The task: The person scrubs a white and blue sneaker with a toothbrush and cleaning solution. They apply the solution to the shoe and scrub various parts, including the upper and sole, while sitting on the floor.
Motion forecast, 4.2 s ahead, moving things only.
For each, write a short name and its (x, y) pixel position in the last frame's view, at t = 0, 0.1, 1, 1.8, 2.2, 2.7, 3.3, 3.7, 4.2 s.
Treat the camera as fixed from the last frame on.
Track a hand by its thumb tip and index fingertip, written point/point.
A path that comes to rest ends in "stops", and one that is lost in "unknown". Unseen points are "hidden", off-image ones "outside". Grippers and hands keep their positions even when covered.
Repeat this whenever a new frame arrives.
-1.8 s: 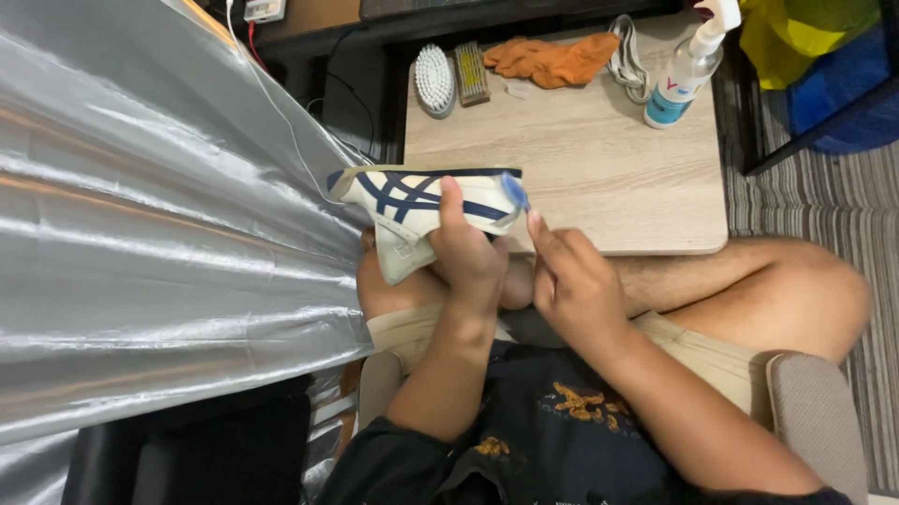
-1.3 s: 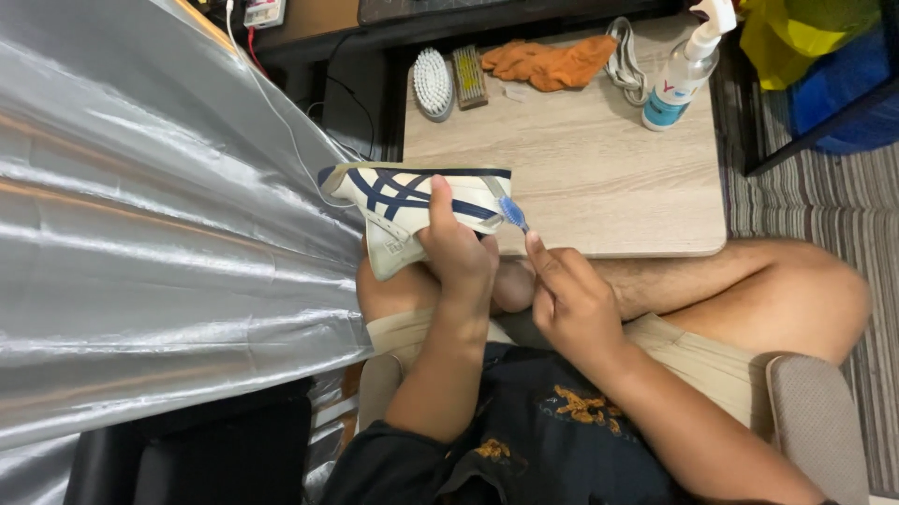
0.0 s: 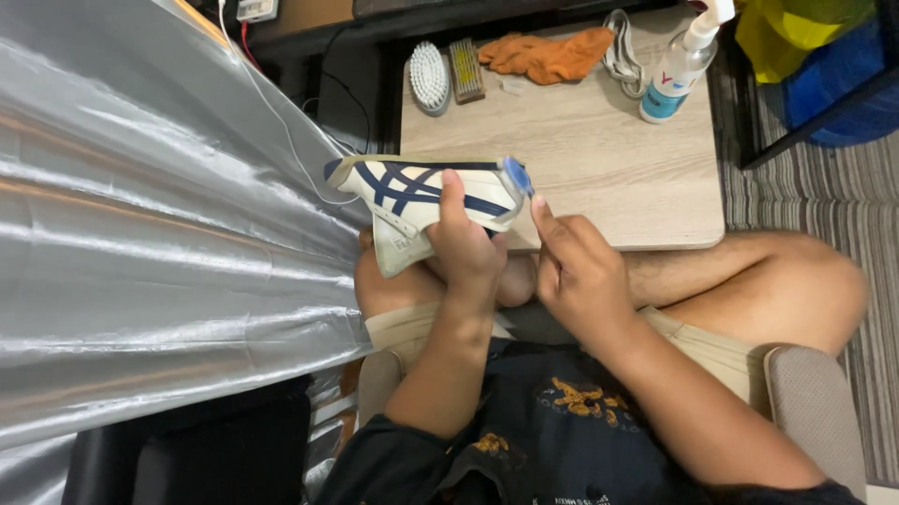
blue toothbrush: (544, 215) (546, 205) (538, 245) (548, 197) (547, 226) (543, 235) (546, 235) (538, 231) (548, 210)
right hand: (553, 236)/(532, 202) (555, 229)/(535, 193) (545, 265)/(525, 232) (557, 224)/(537, 188) (555, 251)/(534, 217) (553, 256)/(532, 223) (558, 259)/(536, 225) (548, 253)/(526, 219) (557, 233)/(539, 199)

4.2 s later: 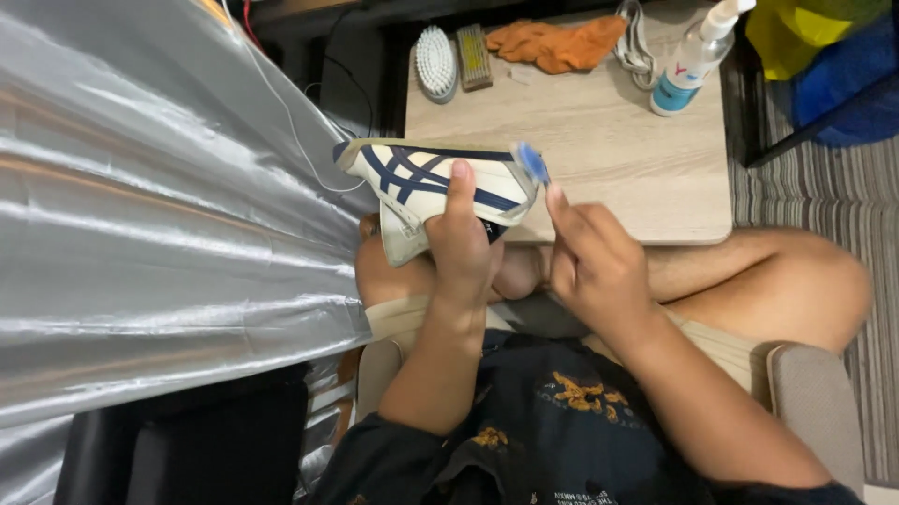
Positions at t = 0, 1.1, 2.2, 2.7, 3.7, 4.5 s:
white and blue sneaker: (431, 185) (436, 188) (424, 185) (441, 180) (445, 167) (476, 171)
blue toothbrush: (558, 201) (562, 203) (559, 198) (568, 191) (587, 218) (564, 238)
left hand: (458, 166)/(457, 158) (474, 171)/(450, 162) (468, 174)/(446, 164) (497, 178)/(462, 162) (492, 165)/(480, 164) (519, 168)/(512, 183)
right hand: (565, 225)/(549, 189) (570, 223)/(552, 190) (564, 221)/(549, 187) (572, 213)/(557, 179) (586, 231)/(587, 198) (568, 232)/(555, 252)

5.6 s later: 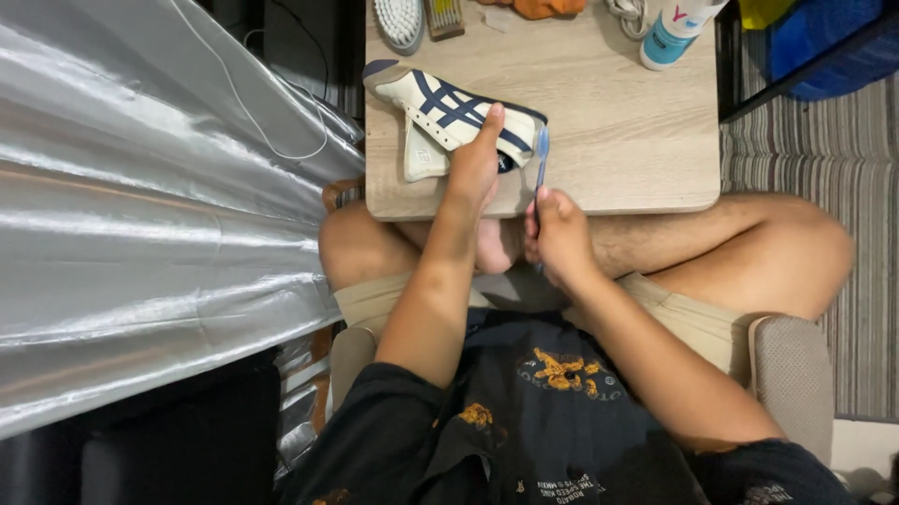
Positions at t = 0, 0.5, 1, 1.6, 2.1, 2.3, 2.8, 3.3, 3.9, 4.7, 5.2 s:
white and blue sneaker: (452, 121) (453, 101) (453, 106) (464, 99) (461, 102) (461, 99) (459, 103) (456, 105) (461, 96) (468, 98) (479, 93)
blue toothbrush: (538, 194) (541, 170) (552, 200) (598, 157) (584, 158) (587, 154) (596, 157) (611, 118) (587, 128) stops
clear spray bottle with blue label: (683, 22) (683, 22) (683, 22) (683, 22) (683, 22) (683, 22) (683, 22) (683, 22) (683, 22) (588, 206) (573, 215)
left hand: (498, 114)/(490, 123) (490, 94)/(487, 87) (484, 97)/(486, 86) (522, 93)/(508, 109) (503, 108)/(500, 107) (502, 112)/(501, 107) (494, 110)/(495, 101) (484, 110)/(486, 94) (439, 90)/(474, 61) (506, 105)/(483, 83) (514, 103)/(494, 87)
right hand: (545, 188)/(527, 211) (548, 172)/(534, 201) (555, 199)/(545, 223) (595, 157)/(588, 153) (579, 147)/(590, 169) (582, 150)/(594, 169) (585, 150)/(600, 171) (606, 110)/(625, 121) (676, 4)/outside (554, 191)/(567, 127) (532, 165)/(536, 139)

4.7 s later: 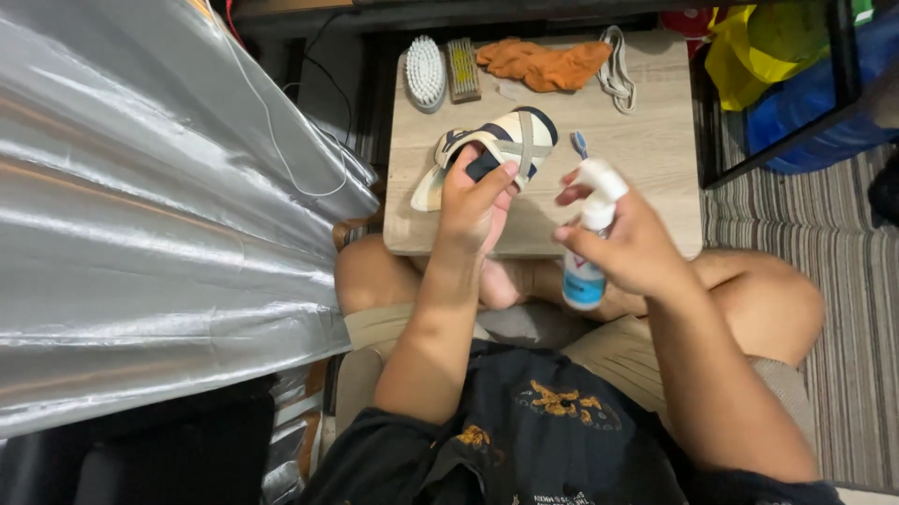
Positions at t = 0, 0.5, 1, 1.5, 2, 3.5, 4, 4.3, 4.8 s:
white and blue sneaker: (489, 151) (497, 148) (502, 150) (484, 144) (494, 130) (483, 200) stops
blue toothbrush: (586, 163) (586, 163) (586, 163) (586, 163) (586, 163) (617, 201) (603, 210) (601, 210) (582, 220)
clear spray bottle with blue label: (589, 248) (576, 255) (582, 257) (678, 113) (668, 103) (664, 110) stops
left hand: (521, 159)/(502, 140) (527, 158)/(510, 144) (536, 154)/(519, 134) (481, 124)/(471, 116) (500, 67)/(500, 68) (554, 183)/(550, 171) (551, 189)/(544, 174) stops
right hand: (560, 232)/(571, 180) (541, 209)/(545, 188) (549, 209)/(552, 184) (685, 79)/(719, 69) (661, 118)/(710, 101) (594, 209)/(585, 206) (576, 229)/(570, 196) (577, 233)/(568, 198) (567, 240)/(558, 205)

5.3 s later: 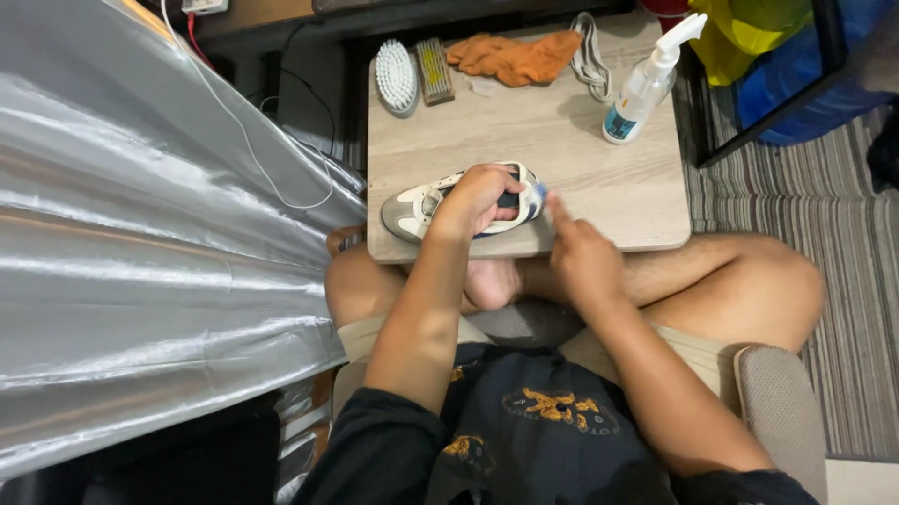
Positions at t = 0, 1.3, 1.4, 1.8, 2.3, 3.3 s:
blue toothbrush: (563, 223) (568, 220) (572, 218) (558, 222) (545, 230) (548, 227)

